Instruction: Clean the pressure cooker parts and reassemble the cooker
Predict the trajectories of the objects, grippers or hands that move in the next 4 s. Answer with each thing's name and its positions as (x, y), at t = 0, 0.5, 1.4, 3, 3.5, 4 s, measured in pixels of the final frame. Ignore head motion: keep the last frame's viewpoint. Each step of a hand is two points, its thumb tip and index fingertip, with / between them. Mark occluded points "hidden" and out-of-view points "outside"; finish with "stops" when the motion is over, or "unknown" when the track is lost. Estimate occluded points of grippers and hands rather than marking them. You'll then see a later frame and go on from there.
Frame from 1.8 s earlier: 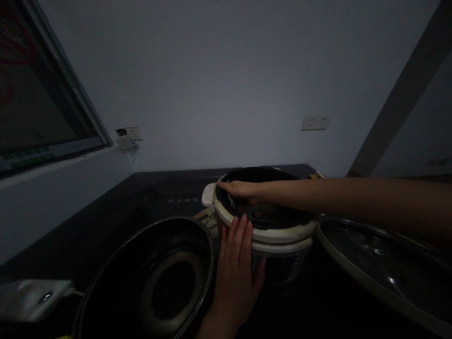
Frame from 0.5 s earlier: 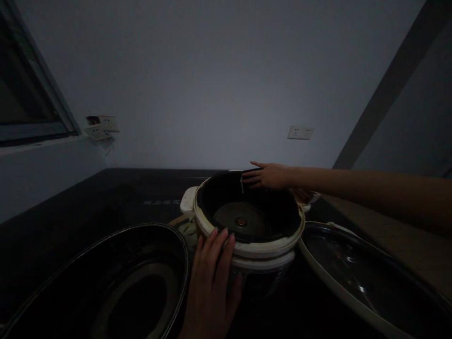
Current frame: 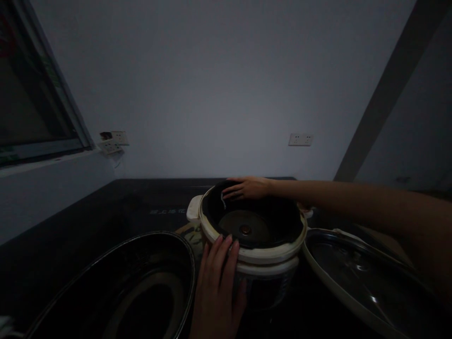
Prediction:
black cleaning cloth with white trim: (232, 195) (282, 226) (243, 193) hidden (242, 195) hidden
right hand: (241, 200)/(233, 208) (274, 238)/(280, 233) (251, 196)/(245, 205) unknown

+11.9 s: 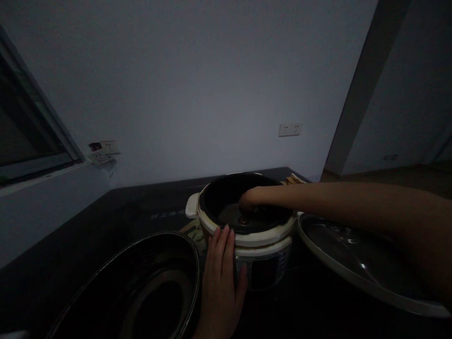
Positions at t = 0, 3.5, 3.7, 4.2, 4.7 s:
black cleaning cloth with white trim: (246, 211) (232, 221) (224, 207) (247, 203) (283, 288)
left hand: (236, 261)/(233, 233) (237, 260)/(234, 234) (237, 260)/(233, 233) (238, 262)/(235, 234) (218, 285)/(241, 259)
right hand: (235, 215)/(234, 211) (208, 223)/(208, 220) (218, 206)/(219, 210) (258, 195)/(249, 198) (330, 281)/(296, 266)

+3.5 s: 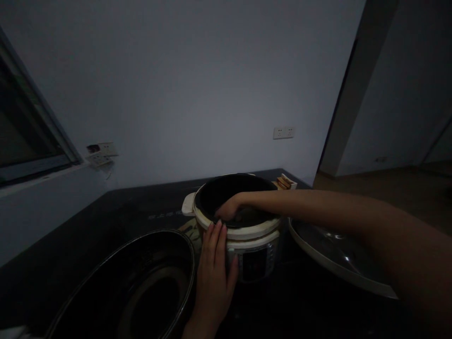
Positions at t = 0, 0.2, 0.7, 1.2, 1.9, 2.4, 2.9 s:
black cleaning cloth with white trim: (226, 219) (219, 205) (238, 200) (266, 271) (186, 302) (226, 256) (240, 250)
left hand: (230, 253)/(226, 228) (229, 253)/(226, 227) (231, 254)/(227, 228) (210, 270)/(232, 251) (191, 296)/(193, 274) (236, 261)/(223, 239) (239, 265)/(247, 236)
right hand: (204, 221)/(204, 219) (213, 205)/(214, 209) (248, 192)/(240, 196) (300, 259)/(277, 252) (289, 252)/(277, 262) (300, 244)/(286, 250) (295, 249)/(281, 258)

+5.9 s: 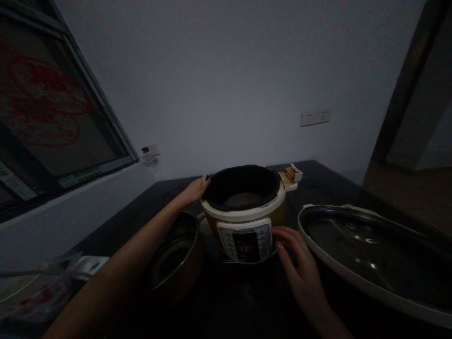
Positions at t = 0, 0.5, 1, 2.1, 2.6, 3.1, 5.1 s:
black cleaning cloth with white trim: (206, 180) (203, 179) (206, 182) (250, 162) (258, 163) hidden (287, 181)
left hand: (210, 178)/(213, 184) (211, 179)/(209, 183) (209, 185)/(211, 187) (256, 165)/(253, 163) (261, 170)/(259, 167) unknown
right hand: (278, 244)/(271, 233) (279, 241)/(273, 229) (277, 243)/(271, 229) (278, 244)/(269, 233) (278, 244)/(269, 232) (278, 245)/(268, 235) (277, 245)/(266, 244)

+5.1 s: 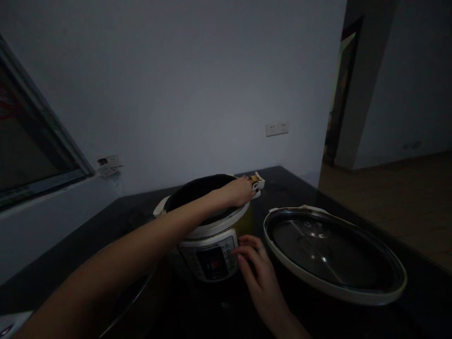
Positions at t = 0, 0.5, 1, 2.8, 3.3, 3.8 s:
black cleaning cloth with white trim: (251, 189) (244, 216) (210, 240) (167, 241) (191, 250) (201, 251)
left hand: (255, 191)/(255, 189) (241, 228)/(252, 203) (204, 246)/(225, 228) (178, 250)/(161, 227) (187, 266)/(188, 243) (197, 266)/(212, 243)

